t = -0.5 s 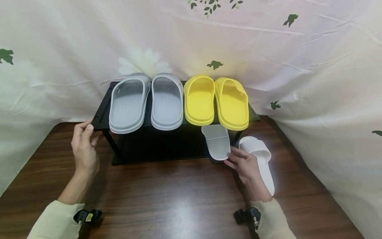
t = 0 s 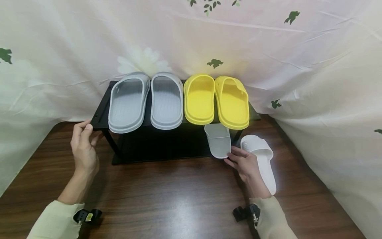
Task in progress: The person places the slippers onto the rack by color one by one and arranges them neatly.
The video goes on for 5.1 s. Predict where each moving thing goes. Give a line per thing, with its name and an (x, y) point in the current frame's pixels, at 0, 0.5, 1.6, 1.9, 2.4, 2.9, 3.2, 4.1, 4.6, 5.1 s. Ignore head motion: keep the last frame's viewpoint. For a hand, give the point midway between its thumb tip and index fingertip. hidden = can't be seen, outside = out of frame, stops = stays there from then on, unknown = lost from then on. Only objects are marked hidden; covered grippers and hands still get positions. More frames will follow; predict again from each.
white slipper: (261, 162) (261, 162) (261, 162) (261, 162) (261, 162) (261, 162) (261, 162) (261, 161) (266, 155) (271, 146)
right hand: (234, 150) (233, 149) (240, 149) (251, 152) (267, 162) (273, 172) (273, 178) (285, 179) (290, 174) (297, 169)

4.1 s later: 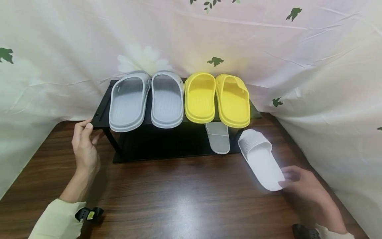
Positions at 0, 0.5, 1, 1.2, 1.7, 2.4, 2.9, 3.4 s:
white slipper: (261, 159) (266, 154) (272, 145) (275, 140) (282, 130) (284, 118) (273, 111) (252, 112)
right hand: (286, 178) (291, 173) (297, 168) (299, 165) (303, 159) (304, 150) (295, 146) (280, 145)

